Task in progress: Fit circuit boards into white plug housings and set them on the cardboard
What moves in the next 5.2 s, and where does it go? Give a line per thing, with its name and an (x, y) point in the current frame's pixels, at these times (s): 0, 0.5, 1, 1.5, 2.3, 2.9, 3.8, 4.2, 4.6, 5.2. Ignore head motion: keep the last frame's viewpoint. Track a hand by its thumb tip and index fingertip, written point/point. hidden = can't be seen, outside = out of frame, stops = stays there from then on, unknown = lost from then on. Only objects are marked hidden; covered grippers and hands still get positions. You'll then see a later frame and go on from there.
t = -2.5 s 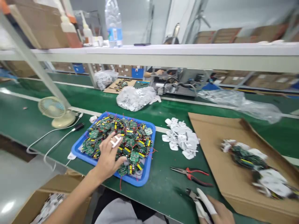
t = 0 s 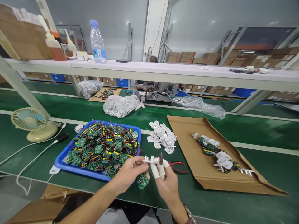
small wire cutters: (161, 163) (140, 168) (152, 167) (147, 168) (146, 169) (146, 171) (146, 173) (145, 172) (144, 174) (147, 173)
white plug housing: (149, 161) (142, 166) (141, 162) (136, 161) (134, 164) (135, 166) (136, 166) (135, 167) (136, 167) (133, 166)
green circuit board with wires: (143, 181) (134, 167) (136, 182) (133, 176) (127, 175) hidden hidden hidden hidden hidden
left hand: (149, 162)/(149, 161) (139, 161)/(143, 159) (142, 166)/(142, 176) (137, 161)/(139, 173) (133, 165)/(134, 181) (134, 166)/(134, 181) (134, 168)/(135, 179) (134, 169)/(136, 179) (134, 171)/(137, 180) (130, 166)/(131, 182)
right hand: (154, 163)/(154, 160) (148, 169)/(143, 160) (146, 164)/(146, 161) (155, 171)/(153, 170) (159, 173)/(157, 180) (157, 176)/(156, 181) (157, 177)/(154, 175) (155, 176)/(156, 185) (154, 177)/(154, 187) (156, 175)/(153, 171)

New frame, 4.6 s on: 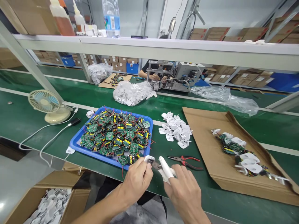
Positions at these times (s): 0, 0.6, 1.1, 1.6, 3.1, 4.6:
small wire cutters: (157, 166) (162, 167) (162, 165) (160, 165) (187, 172) hidden
white plug housing: (149, 159) (147, 158) (148, 160) (148, 161) (124, 116) hidden
bunch of white housings wired to circuit boards: (243, 155) (243, 155) (243, 155) (243, 155) (243, 155) (257, 160)
left hand: (148, 163)/(151, 172) (144, 158)/(145, 173) (146, 160)/(147, 178) (148, 162)/(149, 181) (122, 119)/(129, 116) (289, 186)/(290, 173)
right hand: (168, 172)/(168, 180) (171, 170)/(169, 165) (174, 171)/(170, 168) (173, 172)/(173, 179) (196, 179)/(195, 182) unknown

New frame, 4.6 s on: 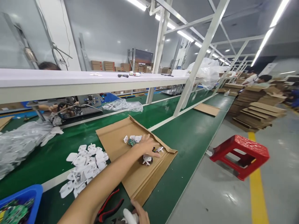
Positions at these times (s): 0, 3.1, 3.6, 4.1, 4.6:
bunch of white housings wired to circuit boards: (146, 149) (132, 162) stops
left hand: (161, 156)/(159, 145) outside unknown

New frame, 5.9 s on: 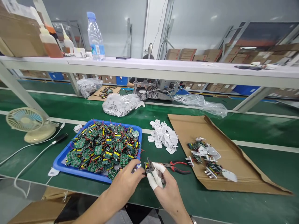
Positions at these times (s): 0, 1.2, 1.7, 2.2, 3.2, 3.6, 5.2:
small wire cutters: (153, 169) hidden hidden (147, 170) (148, 172) (155, 170) (167, 178)
white plug housing: (137, 167) hidden hidden (128, 167) (136, 168) (136, 169) (111, 138)
green circuit board with wires: (147, 167) hidden hidden (121, 180) hidden hidden hidden
left hand: (140, 174)/(147, 172) (144, 170)/(142, 177) unknown

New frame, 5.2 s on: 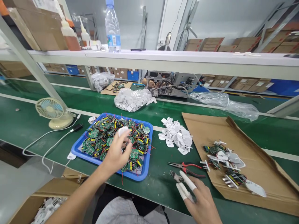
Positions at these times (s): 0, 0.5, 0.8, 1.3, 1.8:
small wire cutters: (178, 178) (184, 183) (188, 186) stops
white plug housing: (123, 131) (120, 115) (133, 118) (185, 126) hidden
left hand: (130, 142)/(132, 131) (122, 118)/(125, 114) (136, 123)/(135, 111) (186, 130)/(191, 122) (167, 210)/(174, 200)

